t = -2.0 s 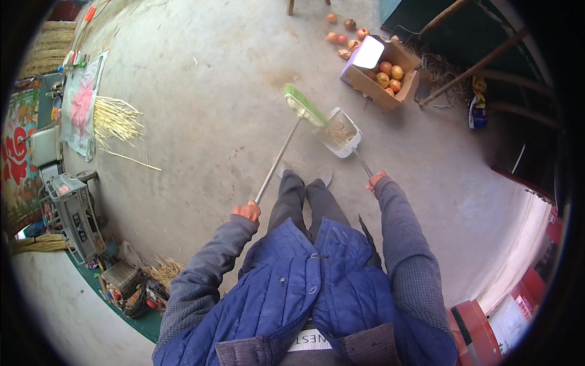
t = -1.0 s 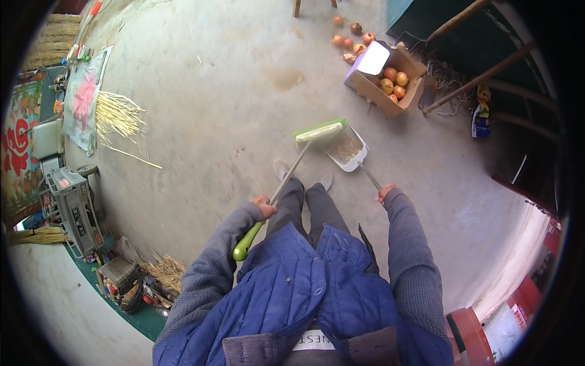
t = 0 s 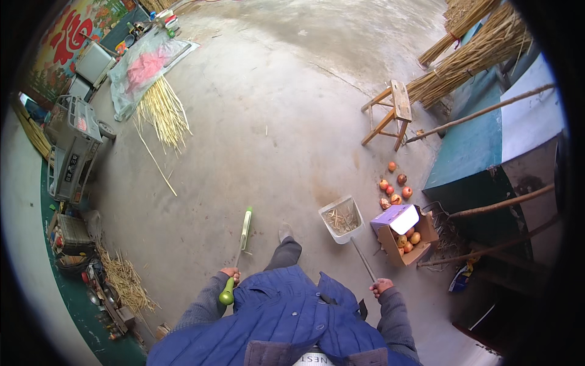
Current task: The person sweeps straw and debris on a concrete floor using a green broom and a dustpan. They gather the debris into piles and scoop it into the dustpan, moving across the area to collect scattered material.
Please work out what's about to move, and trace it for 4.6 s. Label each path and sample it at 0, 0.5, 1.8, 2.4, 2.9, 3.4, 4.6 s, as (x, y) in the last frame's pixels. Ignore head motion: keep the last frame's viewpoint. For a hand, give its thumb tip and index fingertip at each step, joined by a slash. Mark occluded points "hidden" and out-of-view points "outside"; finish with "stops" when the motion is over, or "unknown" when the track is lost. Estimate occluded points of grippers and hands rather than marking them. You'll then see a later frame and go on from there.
green broom with metal handle: (246, 229) (248, 164) (268, 35) (246, 34) (287, 6) (286, 7) (338, 3)
white long-handled dustpan: (342, 220) (333, 133) (323, 33) (313, 21) (322, 19) (336, 18) (348, 28)
left hand: (239, 271)/(238, 272) (247, 196)/(246, 197) (271, 47)/(271, 47) (265, 40)/(265, 40) (294, 14)/(293, 15) (297, 14)/(296, 14) (336, 7)/(335, 6)
right hand: (375, 286)/(375, 285) (383, 191)/(382, 191) (365, 38)/(364, 39) (348, 17)/(347, 18) (356, 16)/(355, 17) (364, 17)/(364, 18) (373, 30)/(374, 31)

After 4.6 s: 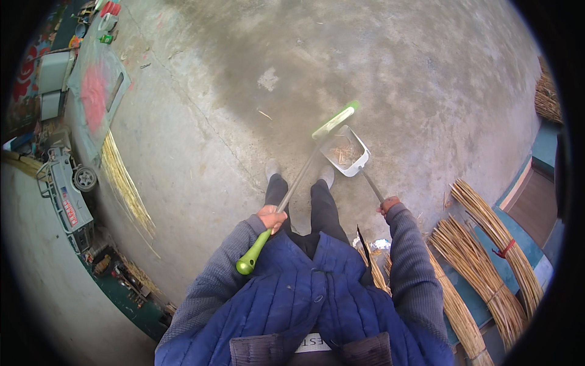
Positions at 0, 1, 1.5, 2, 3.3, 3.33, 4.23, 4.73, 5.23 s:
green broom with metal handle: (335, 121) (309, 101) (312, 119) (206, 168) (245, 220) (244, 219) (158, 190) (156, 183) (131, 165)
white long-handled dustpan: (346, 152) (340, 147) (340, 150) (335, 145) (331, 141) (332, 142) (268, 109) (233, 135) (221, 137)
left hand: (285, 216)/(281, 222) (270, 208)/(272, 205) (292, 212)/(289, 214) (247, 241)/(248, 241) (274, 193)/(276, 197) (272, 190)/(274, 195) (199, 214)/(200, 216) (213, 218)/(215, 217) (183, 231)/(182, 231)
right hand: (383, 209)/(382, 212) (377, 201)/(381, 201) (387, 198)/(387, 199) (399, 190)/(396, 186) (411, 198)/(409, 191) (411, 199)/(410, 191) (377, 145)/(374, 138) (337, 172)/(336, 170) (299, 164)/(300, 157)

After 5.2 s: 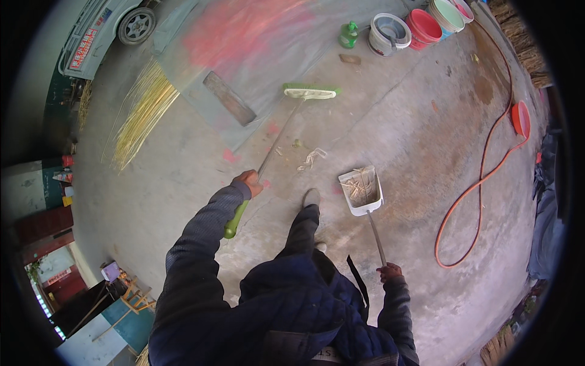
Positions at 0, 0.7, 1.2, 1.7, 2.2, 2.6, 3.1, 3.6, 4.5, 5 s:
green broom with metal handle: (310, 92) (297, 137) (287, 146) (354, 160) (285, 155) (358, 168) (297, 129) (353, 163) (342, 136) (361, 113)
white long-handled dustpan: (361, 190) (354, 181) (355, 178) (358, 179) (359, 175) (360, 178) (360, 175) (364, 179) (383, 186) (387, 189)
left hand: (257, 186)/(251, 181) (258, 241)/(253, 241) (299, 237)/(294, 239) (312, 253)/(306, 259) (297, 235)/(293, 238) (336, 251)/(330, 256) (304, 213)/(300, 217) (310, 252)/(304, 255) (303, 220)/(298, 222) (328, 196)/(322, 193)
right hand: (381, 270)/(381, 266) (395, 236)/(393, 237) (397, 233)/(393, 232) (396, 233)/(392, 232) (395, 229)/(396, 229) (393, 229)/(392, 227) (395, 230)/(395, 228) (396, 231)/(397, 231) (410, 248)/(409, 249) (410, 251)/(409, 243)

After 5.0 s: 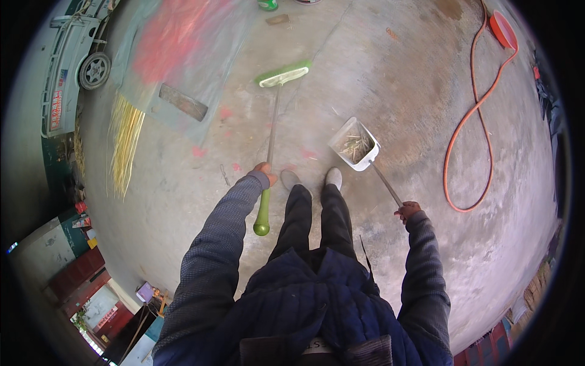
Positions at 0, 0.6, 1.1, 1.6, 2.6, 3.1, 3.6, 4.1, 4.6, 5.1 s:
green broom with metal handle: (283, 75) (318, 125) (274, 145) (370, 180) (382, 188) (340, 179) (343, 208) (418, 263) (462, 272) (473, 292)
white long-handled dustpan: (355, 145) (358, 147) (362, 172) (370, 177) (381, 190) (379, 196) (406, 238) (426, 290) (438, 310) (448, 324)
left hand: (273, 178)/(267, 176) (272, 239)/(266, 239) (282, 235)/(279, 238) (347, 254)/(341, 261) (335, 260)/(336, 259) (297, 252)/(297, 251) (303, 253)/(298, 254) (382, 274)/(380, 274) (437, 277)/(437, 278) (471, 288)/(472, 288)
right hand: (398, 212)/(396, 202) (402, 208)/(402, 209) (403, 231)/(404, 226) (398, 222)/(397, 220) (401, 229)/(404, 226) (397, 264)/(397, 263) (378, 307)/(381, 302) (379, 327)/(381, 323) (393, 336)/(393, 332) (417, 340)/(417, 337)

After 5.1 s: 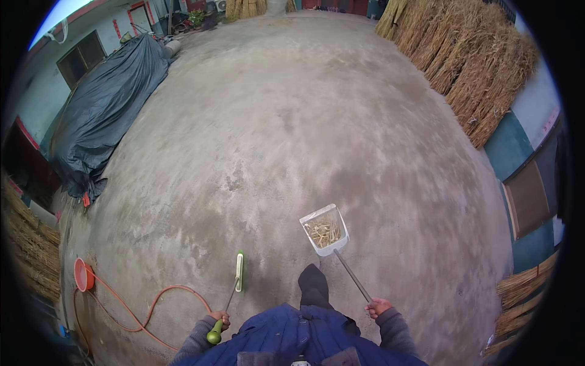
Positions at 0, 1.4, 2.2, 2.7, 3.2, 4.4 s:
green broom with metal handle: (239, 272) (276, 92) (285, 45) (289, 34) (292, 24) (292, 14)
white long-handled dustpan: (324, 230) (325, 63) (321, 34) (317, 25) (315, 21) (308, 12)
left hand: (228, 316)/(225, 316) (264, 106)/(263, 106) (285, 51)/(285, 50) (292, 37)/(291, 36) (293, 27)/(293, 27) (292, 15)/(291, 15)
right hand: (370, 306)/(369, 301) (344, 79)/(344, 83) (336, 41)/(337, 41) (331, 29)/(331, 29) (328, 24)/(328, 24) (317, 13)/(317, 13)

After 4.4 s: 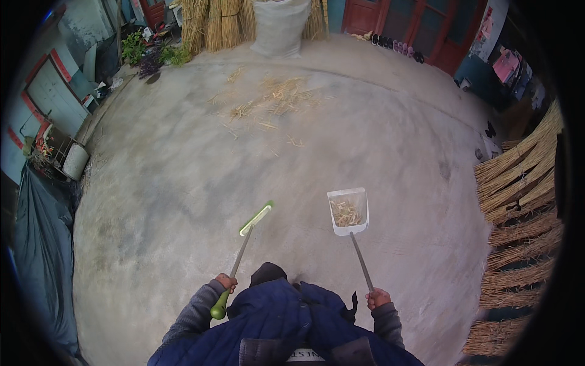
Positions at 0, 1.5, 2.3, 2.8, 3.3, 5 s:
green broom with metal handle: (256, 219) (304, 79) (306, 88) (280, 72) (339, 65) (278, 54)
white long-handled dustpan: (348, 211) (368, 104) (348, 84) (353, 82) (364, 74) (354, 60)
loose pile of straw scraps: (272, 101) (272, 101) (272, 101) (274, 77) (293, 53) (277, 43)
left hand: (237, 281)/(233, 286) (279, 82)/(280, 83) (280, 95)/(277, 94) (268, 86)/(266, 82) (320, 73)/(320, 74) (277, 66)/(275, 65)
right hand: (372, 294)/(371, 293) (375, 124)/(375, 126) (365, 101)/(365, 102) (368, 100)/(369, 102) (378, 90)/(378, 92) (363, 71)/(363, 72)

